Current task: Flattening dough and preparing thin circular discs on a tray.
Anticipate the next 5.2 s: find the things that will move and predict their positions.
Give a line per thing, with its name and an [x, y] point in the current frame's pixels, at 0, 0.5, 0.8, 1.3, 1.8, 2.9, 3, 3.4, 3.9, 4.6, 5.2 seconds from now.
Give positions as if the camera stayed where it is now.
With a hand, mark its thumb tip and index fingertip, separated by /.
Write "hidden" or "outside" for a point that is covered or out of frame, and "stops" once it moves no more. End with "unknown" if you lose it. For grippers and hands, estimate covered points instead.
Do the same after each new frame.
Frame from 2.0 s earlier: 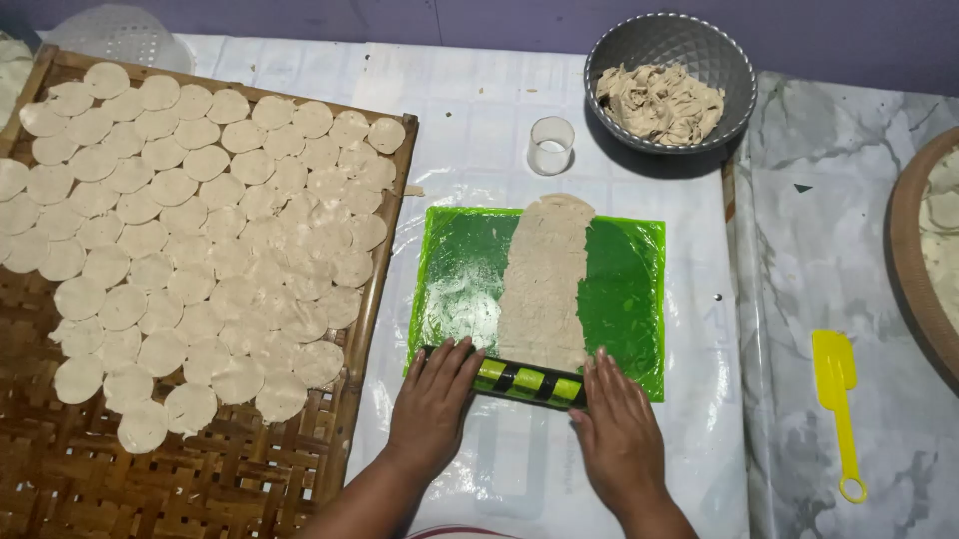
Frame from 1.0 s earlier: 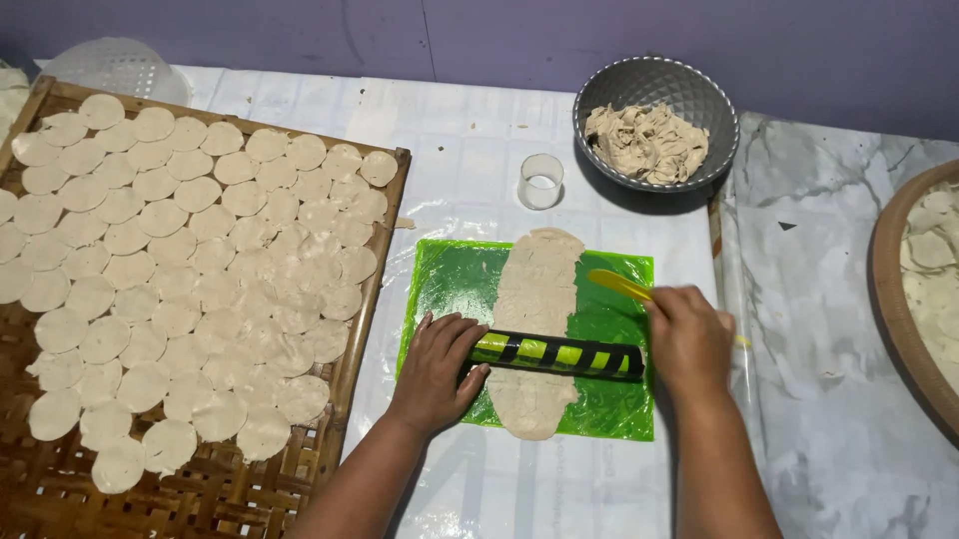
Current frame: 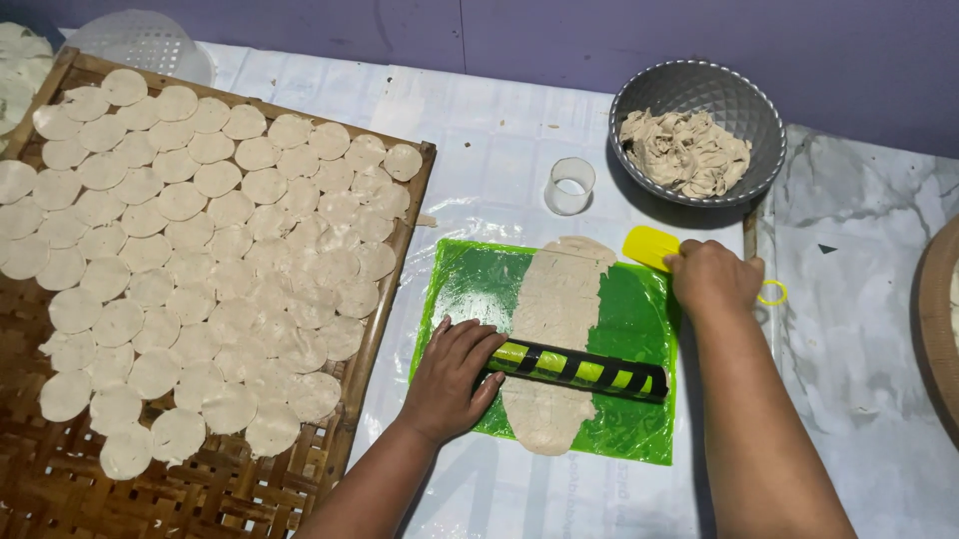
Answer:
green and black striped rolling pin: [560, 367] [560, 367] [558, 366] [558, 366] [560, 362] [566, 363] [563, 365] [563, 367] [505, 309] [542, 333] [566, 331]
yellow plastic spatula: [686, 260] [627, 248] [660, 299] [660, 287] [709, 159] [702, 176] [701, 206] [680, 327] [600, 371] [860, 471] [876, 485]
scoop of beige dough: hidden hidden hidden hidden hidden [658, 142] [662, 180] [634, 295] [598, 332] [584, 360] hidden
thin dough scrap: [580, 249] [583, 228] [607, 312] [577, 309] [577, 309] [577, 309] [577, 309] [577, 309] hidden hidden hidden
left hand: [499, 375]/[501, 334] [498, 376]/[499, 334] [497, 378]/[498, 336] [496, 376]/[498, 335] [498, 373]/[499, 332] [503, 378]/[500, 335] [504, 379]/[500, 335] [514, 388]/[514, 347] [489, 372]/[464, 343] [503, 374]/[491, 323] [542, 338]/[539, 288]
right hand: [671, 259]/[680, 264] [619, 245]/[623, 256] [648, 305]/[660, 296] [672, 302]/[663, 284] [712, 168]/[708, 166] [692, 161]/[697, 185] [700, 188]/[706, 214] [671, 321]/[662, 332] [600, 409]/[600, 350] [843, 478]/[852, 441] [592, 363]/[632, 298]

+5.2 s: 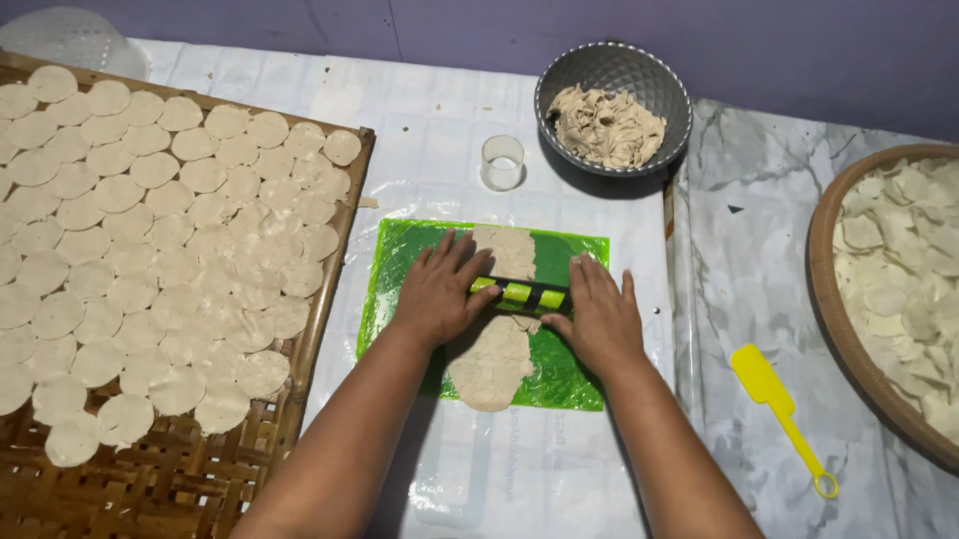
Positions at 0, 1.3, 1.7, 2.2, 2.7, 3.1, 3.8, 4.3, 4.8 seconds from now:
green and black striped rolling pin: [517, 295] [515, 312] [518, 282] [517, 298] [521, 310] [508, 336] [518, 306] [508, 344] [515, 336]
left hand: [495, 300]/[491, 256] [477, 301]/[467, 259] [483, 238]/[471, 200] [479, 284]/[474, 249] [478, 256]/[462, 207] [460, 309]/[452, 270] [477, 251]/[463, 218] [465, 323]/[461, 286] [463, 289]/[451, 249]
right hand: [543, 324]/[576, 262] [549, 316]/[582, 276] [555, 243]/[575, 211] [556, 292]/[583, 258] [567, 255]/[588, 225] [553, 316]/[575, 280] [559, 256]/[579, 224] [554, 332]/[573, 295] [568, 294]/[581, 263]

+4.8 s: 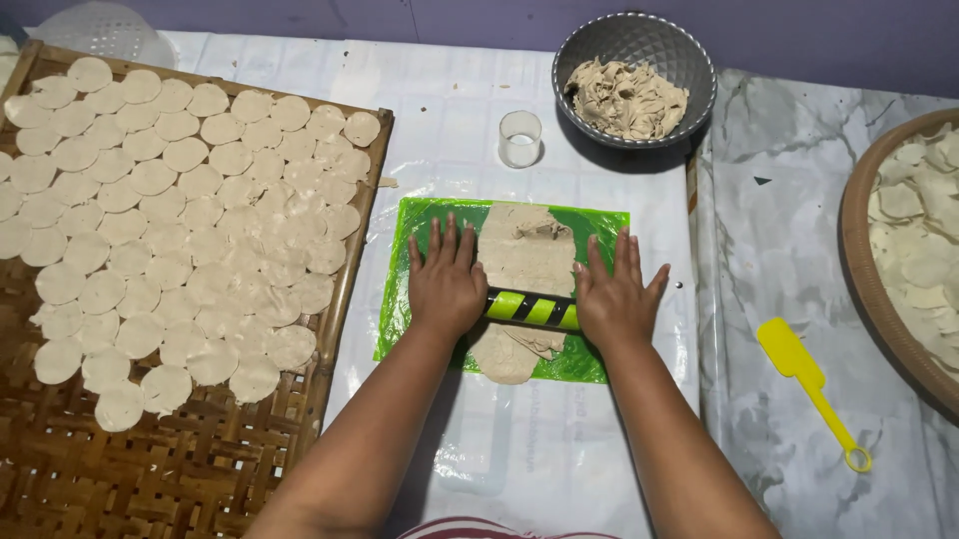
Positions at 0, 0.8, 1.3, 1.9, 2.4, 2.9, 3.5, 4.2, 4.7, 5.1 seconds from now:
green and black striped rolling pin: [529, 310] [530, 334] [524, 358] [521, 407] [523, 362] [532, 303] [521, 346] [520, 391] [523, 318] [530, 275]
left hand: [477, 264]/[465, 225] [482, 266]/[458, 222] [470, 316]/[461, 273] [465, 421]/[467, 378] [476, 363]/[474, 326] [493, 241]/[477, 206] [480, 329]/[469, 288] [462, 409]/[464, 366] [486, 307]/[466, 269] [488, 223]/[467, 185]
right hand: [581, 267]/[594, 237] [580, 268]/[596, 234] [574, 312]/[583, 278] [567, 428]/[578, 368] [562, 374]/[591, 331] [569, 244]/[589, 210] [565, 324]/[575, 287] [586, 417]/[583, 368] [563, 322]/[596, 283] [571, 226]/[589, 194]

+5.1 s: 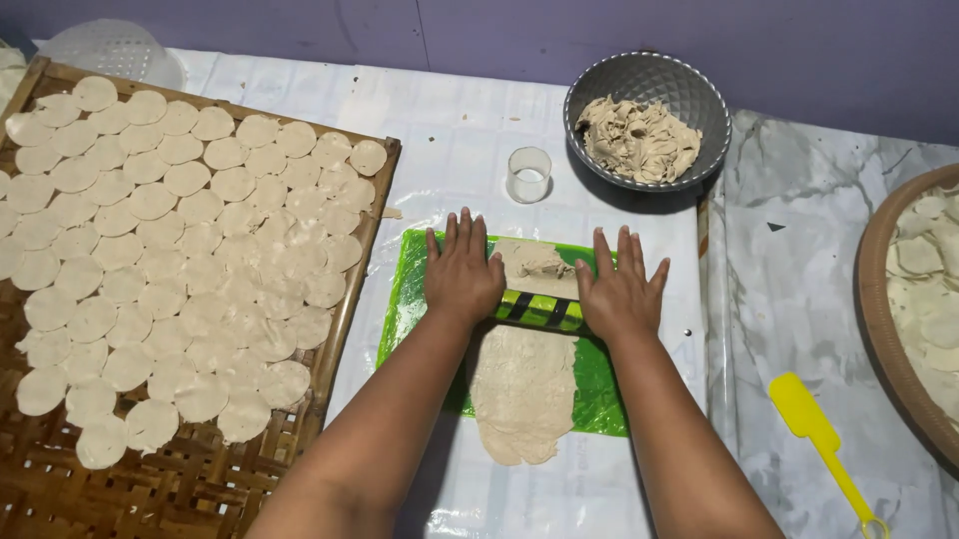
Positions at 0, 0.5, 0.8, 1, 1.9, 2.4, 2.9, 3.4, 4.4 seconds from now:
green and black striped rolling pin: [538, 310] [545, 304] [544, 292] [540, 274] [551, 230] [546, 287] [547, 249] [546, 240] [543, 254]
left hand: [497, 255]/[476, 216] [480, 300]/[473, 258] [496, 277]/[485, 242] [497, 242]/[485, 217] [462, 202]/[452, 169] [489, 274]/[479, 243] [496, 202]/[486, 175] [473, 171]/[460, 149] [492, 210]/[483, 191]
right hand: [582, 261]/[601, 229] [584, 324]/[597, 297] [561, 305]/[599, 268] [567, 259]/[600, 240] [591, 272]/[603, 238] [570, 293]/[599, 264] [581, 208]/[598, 222] [583, 267]/[594, 235] [586, 229]/[595, 217]

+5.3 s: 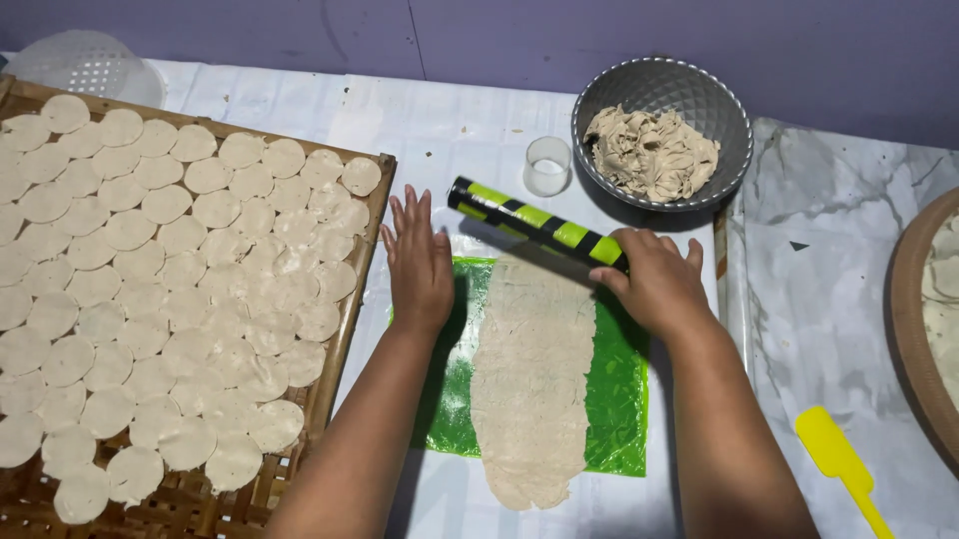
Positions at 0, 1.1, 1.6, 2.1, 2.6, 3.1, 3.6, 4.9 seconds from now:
green and black striped rolling pin: [542, 229] [542, 328] [535, 392] [481, 324] [429, 308] stops
yellow plastic spatula: [854, 478] [854, 478] [854, 478] [846, 479] [614, 488] [565, 477] [690, 518] [745, 506]
thin dough scrap: hidden hidden hidden hidden hidden [527, 489] [556, 493] [601, 397]
left hand: [442, 234]/[429, 193] [501, 288]/[490, 244] [499, 409]/[479, 355] [466, 374]/[430, 347] [430, 373]/[397, 339] [462, 459]/[457, 421] [546, 529]/[534, 488] [606, 389]/[605, 381]
right hand: [592, 275]/[614, 244] [572, 308]/[594, 261] [654, 430]/[653, 409] [833, 489]/[847, 453] [597, 486]/[602, 472] [547, 477]/[544, 466] [675, 504]/[673, 493] [724, 491]/[737, 491]

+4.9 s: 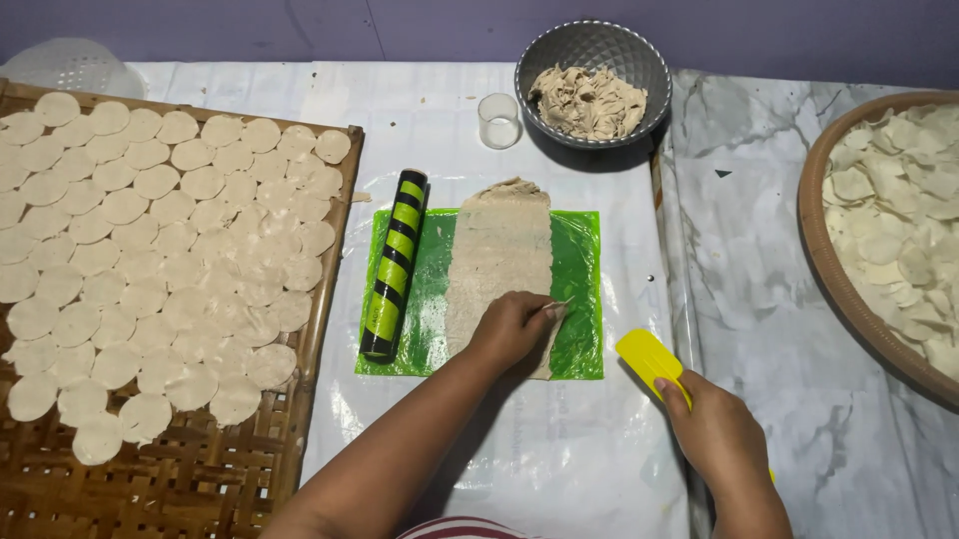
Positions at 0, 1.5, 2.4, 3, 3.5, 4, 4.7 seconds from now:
green and black striped rolling pin: [394, 266] [394, 266] [394, 266] [387, 255] [527, 311] [522, 289] [523, 297]
yellow plastic spatula: [680, 392] [624, 232] [751, 315] [763, 336] stops
thin dough scrap: hidden [527, 199] [555, 273] [554, 262] stops
left hand: [555, 310]/[556, 307] [516, 197]/[518, 170] [550, 289]/[537, 279] [405, 278]/[371, 252] [536, 334]/[537, 293] [517, 253]/[506, 224] [512, 282]/[496, 244]
right hand: [663, 383]/[678, 388] [622, 241]/[618, 237] [741, 315]/[750, 313] [712, 325]/[751, 302] [588, 339]/[582, 296] [577, 256]/[585, 231] [581, 284]/[591, 252]

